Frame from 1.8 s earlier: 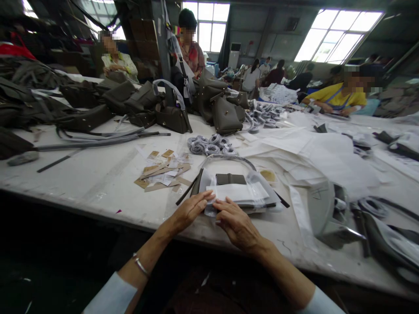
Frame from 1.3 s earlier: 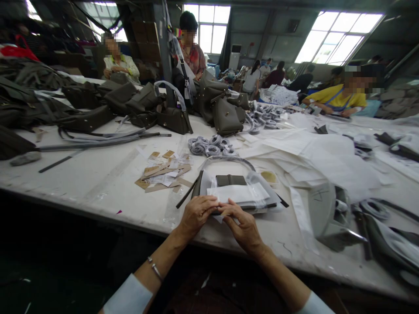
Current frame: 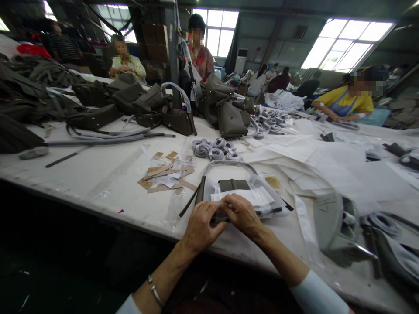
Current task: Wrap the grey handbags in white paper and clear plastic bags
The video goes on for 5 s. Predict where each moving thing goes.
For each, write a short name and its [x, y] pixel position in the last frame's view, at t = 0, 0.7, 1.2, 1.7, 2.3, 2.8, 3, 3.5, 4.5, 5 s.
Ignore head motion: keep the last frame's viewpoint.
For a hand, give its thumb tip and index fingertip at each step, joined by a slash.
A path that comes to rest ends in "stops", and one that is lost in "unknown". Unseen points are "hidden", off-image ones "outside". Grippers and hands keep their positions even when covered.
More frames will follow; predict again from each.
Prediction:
left hand: [222, 219]/[221, 213] [212, 204]/[215, 210] [223, 219]/[227, 212] [218, 220]/[227, 209] stops
right hand: [221, 206]/[223, 209] [221, 201]/[223, 206] [221, 200]/[221, 202] [225, 193]/[223, 191] [224, 190]/[225, 188] [364, 224]/[362, 230] [359, 230]/[360, 242] [362, 230]/[364, 230] [359, 261]/[368, 263] [370, 257]/[384, 262]

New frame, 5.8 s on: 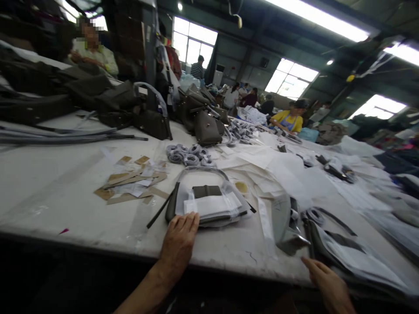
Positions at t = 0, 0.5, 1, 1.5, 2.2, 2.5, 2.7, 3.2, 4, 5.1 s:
right hand: [300, 257]/[306, 262] [221, 213]/[225, 218] [192, 211]/[191, 208] [186, 194]/[184, 189] [325, 230]/[325, 234] [311, 232]/[309, 240] [299, 226]/[297, 232] [306, 242]/[309, 251] [196, 211]/[197, 212] [186, 204]/[187, 191]

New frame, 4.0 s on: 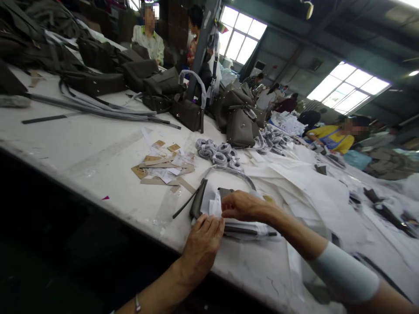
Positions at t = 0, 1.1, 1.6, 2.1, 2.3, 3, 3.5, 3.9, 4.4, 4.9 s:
brown and white hang tags on a string: hidden hidden hidden hidden hidden hidden hidden [151, 161] [152, 161] [136, 168]
left hand: [217, 232]/[225, 220] [217, 231]/[224, 220] [215, 262]/[216, 251] [179, 189]/[183, 189] [187, 189]/[187, 191] [182, 184]/[182, 185] [150, 160]/[146, 160] [135, 170]/[134, 169] [148, 173]/[147, 170] [132, 158]/[131, 160]
right hand: [225, 216]/[225, 217] [212, 204]/[214, 190] [212, 221]/[216, 201] [207, 246]/[212, 211] [207, 245]/[211, 211] [207, 243]/[211, 211] [207, 243]/[211, 212] [207, 243]/[211, 212] [208, 242]/[212, 211] [212, 236]/[213, 211]

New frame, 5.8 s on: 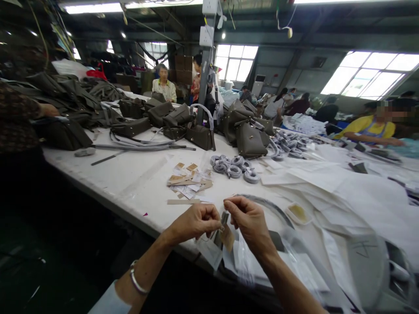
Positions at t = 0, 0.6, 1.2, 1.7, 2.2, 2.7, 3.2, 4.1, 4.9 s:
brown and white hang tags on a string: [221, 240] [195, 231] [210, 236] [209, 237] [195, 231] [192, 233] [210, 246] [198, 247] [198, 253]
left hand: [221, 224]/[216, 225] [201, 208]/[200, 212] [217, 214]/[215, 217] [211, 223]/[215, 214] [199, 212]/[205, 203] [195, 207]/[197, 201] [210, 234]/[215, 235] [210, 221]/[208, 227] [208, 217]/[209, 221]
right hand: [225, 202]/[226, 206] [203, 279]/[195, 262] [212, 221]/[212, 221] [219, 220]/[213, 213] [206, 242]/[207, 238] [213, 244]/[210, 224] [213, 230]/[214, 215] [204, 231]/[209, 202] [204, 240]/[207, 210]

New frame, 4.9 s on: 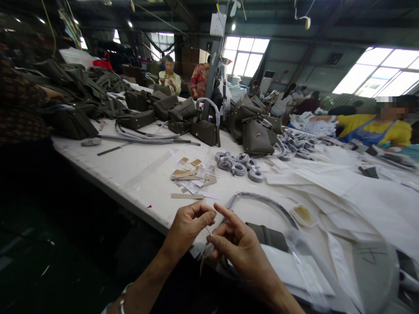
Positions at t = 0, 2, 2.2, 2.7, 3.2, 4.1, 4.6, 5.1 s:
brown and white hang tags on a string: [204, 249] [237, 257] [245, 251] [248, 227] [241, 220] [233, 213] [233, 204] [224, 205]
left hand: [214, 213]/[214, 217] [231, 246]/[216, 260] [243, 252]/[242, 268] [235, 210]/[245, 208] [230, 200]/[235, 202] [225, 197]/[223, 201] [229, 198]/[226, 201] unknown
right hand: [210, 236]/[213, 206] [240, 261]/[241, 260] [277, 239]/[263, 252] [274, 193]/[271, 202] [236, 210]/[235, 212] [248, 213]/[238, 210] [237, 201]/[235, 201] [224, 207]/[226, 208]

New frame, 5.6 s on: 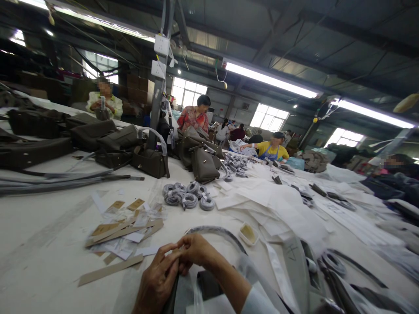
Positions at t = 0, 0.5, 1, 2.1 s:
brown and white hang tags on a string: [177, 257] [170, 253] [157, 248] [146, 255]
left hand: [177, 262]/[181, 255] [171, 249]/[169, 256] [153, 242]/[154, 239] [144, 244]/[142, 246]
right hand: [171, 260]/[173, 255] [172, 258]/[175, 253] [168, 275]/[169, 261] [174, 264]/[168, 263]

